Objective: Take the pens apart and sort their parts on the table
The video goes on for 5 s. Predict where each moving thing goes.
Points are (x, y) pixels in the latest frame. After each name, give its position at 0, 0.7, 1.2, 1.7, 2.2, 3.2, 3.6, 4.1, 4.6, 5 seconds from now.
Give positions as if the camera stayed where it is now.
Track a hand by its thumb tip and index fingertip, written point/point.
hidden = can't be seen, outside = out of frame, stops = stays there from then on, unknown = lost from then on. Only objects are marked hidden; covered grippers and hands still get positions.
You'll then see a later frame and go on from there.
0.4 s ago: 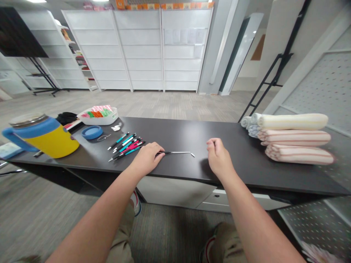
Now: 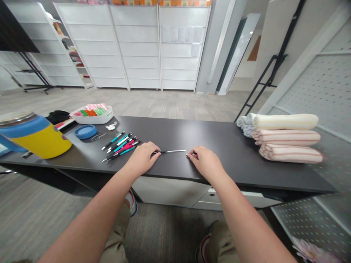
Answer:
red pen barrel: (195, 154) (208, 148) (206, 146) (223, 143) (215, 154) (230, 140) (228, 144) (227, 148) (232, 148) (237, 149)
right hand: (189, 155)/(190, 157) (205, 150)/(203, 151) (202, 148)/(202, 149) (223, 136)/(221, 144) (216, 140)/(214, 139) (226, 139)/(225, 136) (221, 143)/(218, 141) (234, 149)/(224, 144) (237, 149)/(233, 145) (178, 155)/(174, 149)

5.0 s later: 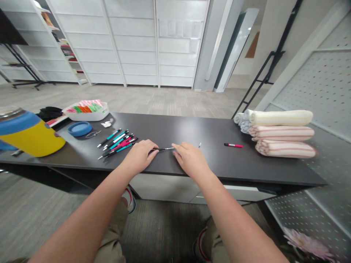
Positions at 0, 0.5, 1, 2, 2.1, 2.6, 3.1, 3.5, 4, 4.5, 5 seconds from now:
black pen front tube: (159, 150) (152, 149) (151, 148) hidden hidden hidden (159, 147) (167, 152) (168, 153) stops
left hand: (158, 151)/(158, 151) (152, 150)/(152, 150) (150, 150)/(150, 149) (168, 154)/(170, 151) (168, 154)/(171, 152) (160, 149)/(161, 143) (158, 149)/(158, 147) (166, 155)/(166, 151) (167, 156)/(164, 155) (167, 157)/(163, 156) (167, 157)/(163, 159)
right hand: (176, 152)/(172, 146) (175, 147)/(174, 149) (173, 149)/(170, 149) (184, 156)/(185, 159) (188, 153)/(190, 155) (186, 143)/(191, 145) (172, 152)/(173, 147) (170, 154)/(170, 157) (172, 150)/(176, 161) (174, 148)/(181, 160) (173, 149)/(180, 161)

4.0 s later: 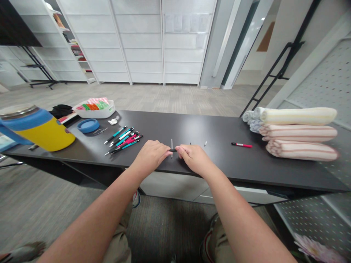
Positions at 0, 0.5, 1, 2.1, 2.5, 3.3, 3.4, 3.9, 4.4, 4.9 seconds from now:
black pen front tube: (173, 150) (174, 151) (174, 151) (175, 151) (175, 148) (176, 147) (175, 147) (172, 145) (169, 142) (170, 144)
small metal pen tip: hidden hidden hidden hidden hidden hidden hidden hidden (193, 137) (204, 141)
left hand: (172, 154)/(168, 152) (172, 155)/(168, 154) (171, 155)/(167, 157) (172, 154)/(166, 157) (175, 152)/(172, 151) (173, 149)/(176, 148) (174, 150)/(176, 148) (173, 150)/(173, 146) (170, 145)/(171, 144) (172, 148)/(171, 147)
right hand: (177, 148)/(181, 159) (178, 146)/(185, 159) (178, 147)/(184, 159) (175, 154)/(174, 153) (176, 151)/(176, 150) (177, 149)/(176, 150) (178, 148)/(176, 152) (178, 148)/(176, 147) (194, 139)/(191, 140) (225, 151)/(223, 153)

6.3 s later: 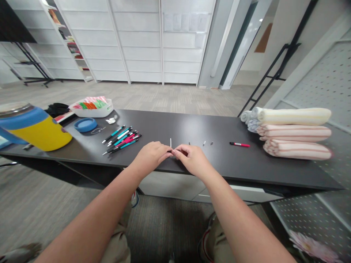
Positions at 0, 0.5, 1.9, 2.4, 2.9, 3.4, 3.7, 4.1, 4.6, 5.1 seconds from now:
black pen front tube: (170, 151) (172, 151) (173, 155) (172, 155) (171, 156) (171, 158) (171, 159) (175, 155) (173, 158) (173, 160)
left hand: (171, 155)/(170, 152) (171, 155)/(166, 156) (171, 158)/(171, 159) (170, 158)/(170, 159) (167, 159)/(168, 160) (166, 162)/(166, 163) (168, 162)/(168, 164) (153, 152)/(155, 153) (171, 163)/(168, 162) (172, 165)/(168, 166)
right hand: (173, 152)/(174, 156) (175, 151)/(176, 156) (174, 154)/(175, 156) (175, 155)/(175, 156) (175, 157)/(174, 158) (171, 160)/(172, 161) (172, 161)/(173, 162) (178, 156)/(177, 157) (173, 161)/(174, 162) (173, 162)/(174, 165)

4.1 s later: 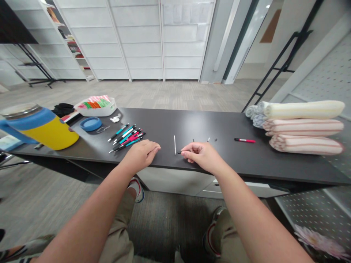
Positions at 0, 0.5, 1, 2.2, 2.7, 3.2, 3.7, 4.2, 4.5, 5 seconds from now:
left hand: (158, 149)/(159, 150) (176, 160)/(173, 159) (177, 161)/(173, 162) (175, 159)/(168, 164) (177, 162)/(173, 164) (178, 160)/(174, 162) (177, 160)/(173, 160) (176, 160)/(169, 162) (174, 162)/(168, 165) (177, 160)/(171, 161)
right hand: (183, 153)/(182, 153) (178, 157)/(179, 159) (178, 158)/(179, 161) (182, 153)/(178, 154) (178, 159)/(181, 163) (180, 157)/(179, 161) (181, 157)/(179, 157) (181, 158)/(177, 156) (181, 159)/(177, 156) (179, 157)/(178, 158)

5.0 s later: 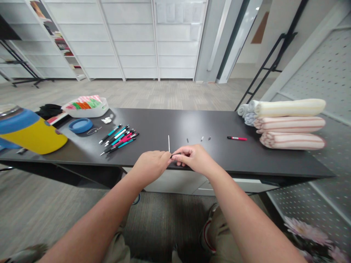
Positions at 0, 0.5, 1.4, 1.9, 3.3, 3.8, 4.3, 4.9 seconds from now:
black pen front tube: (171, 156) (169, 161) (161, 147) (163, 147) (187, 143) (184, 144) stops
black rubber grip sleeve: hidden (173, 161) (175, 142) (179, 144) (183, 144) stops
left hand: (170, 161)/(165, 162) (170, 165)/(162, 174) (161, 152)/(164, 157) (163, 152)/(159, 161) (171, 145)/(171, 146) (182, 149)/(181, 147) (189, 151)/(185, 146) (180, 149)/(183, 144)
right hand: (172, 158)/(172, 159) (171, 159)/(176, 169) (179, 146)/(177, 144) (180, 147)/(183, 150) (190, 144)/(189, 143) (188, 145)/(186, 143) (190, 141)/(194, 139) (188, 146)/(185, 145)

